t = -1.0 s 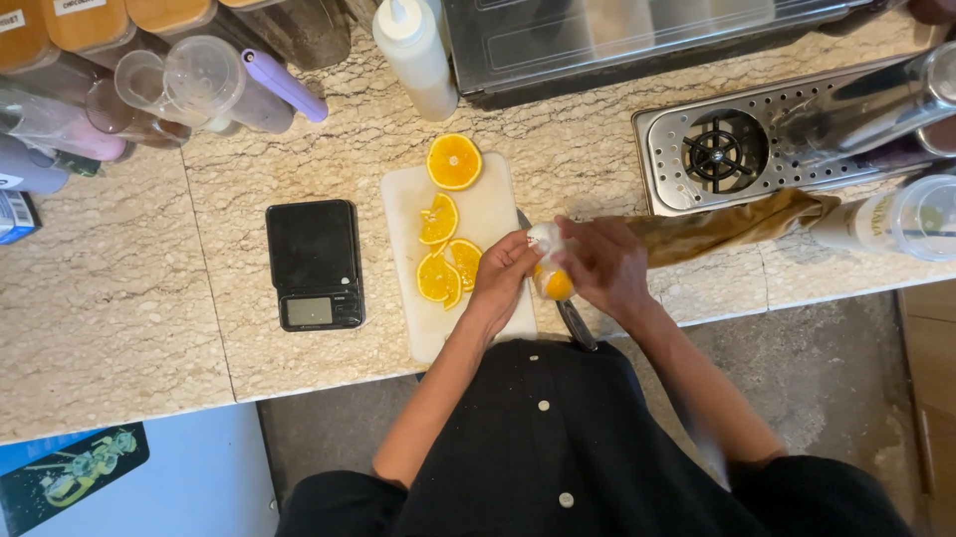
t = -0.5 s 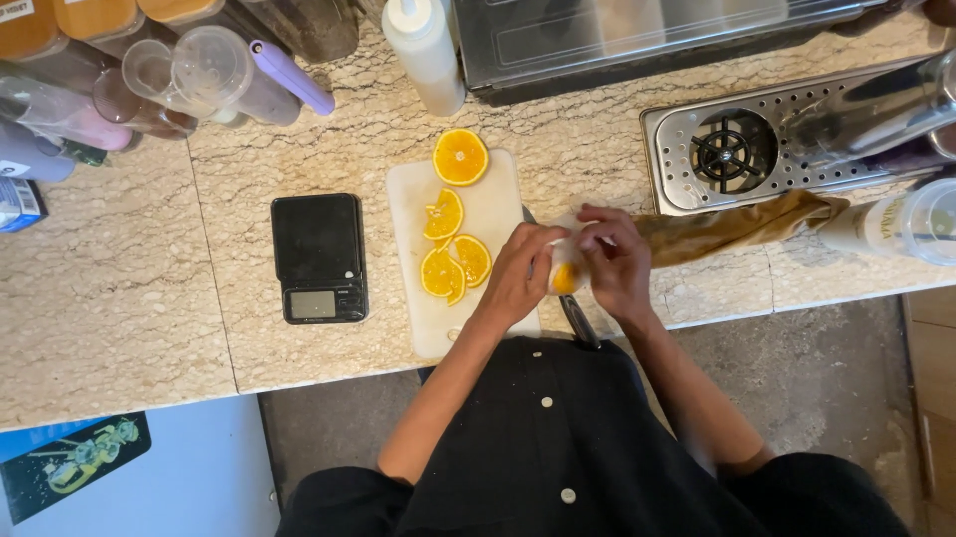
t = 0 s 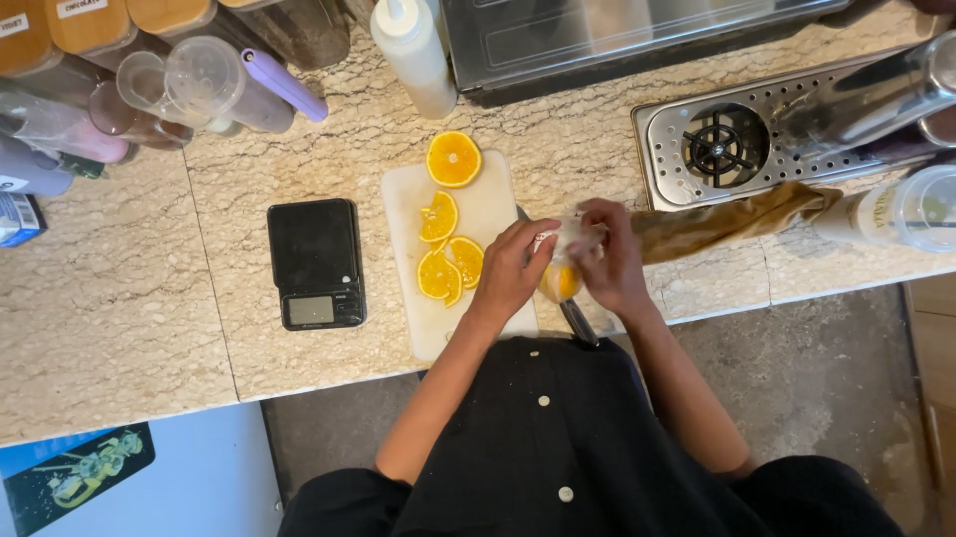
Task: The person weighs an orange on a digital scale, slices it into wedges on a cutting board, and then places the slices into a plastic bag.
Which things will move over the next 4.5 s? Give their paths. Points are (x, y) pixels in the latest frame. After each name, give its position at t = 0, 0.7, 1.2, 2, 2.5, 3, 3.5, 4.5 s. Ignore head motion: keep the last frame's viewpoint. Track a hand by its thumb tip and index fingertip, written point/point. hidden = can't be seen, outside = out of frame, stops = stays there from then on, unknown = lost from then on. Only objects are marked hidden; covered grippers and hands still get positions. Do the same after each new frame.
clear plastic bag with orange: (563, 268) (572, 275) (587, 275) (603, 271) (602, 272) (605, 274) (688, 148) (621, 230)
left hand: (552, 239)/(561, 222) (569, 239)/(585, 225) (596, 240)/(599, 225) (613, 249)/(622, 231) (605, 242)/(611, 225) (608, 246)/(616, 239) (619, 234)/(629, 220) (649, 252)/(656, 232)
right hand: (576, 230)/(586, 214) (623, 230)/(607, 230) (598, 238)/(608, 231) (655, 234)/(650, 239) (621, 226)/(633, 214) (648, 238)/(641, 240) (726, 183)/(708, 185) (704, 241)/(695, 242)

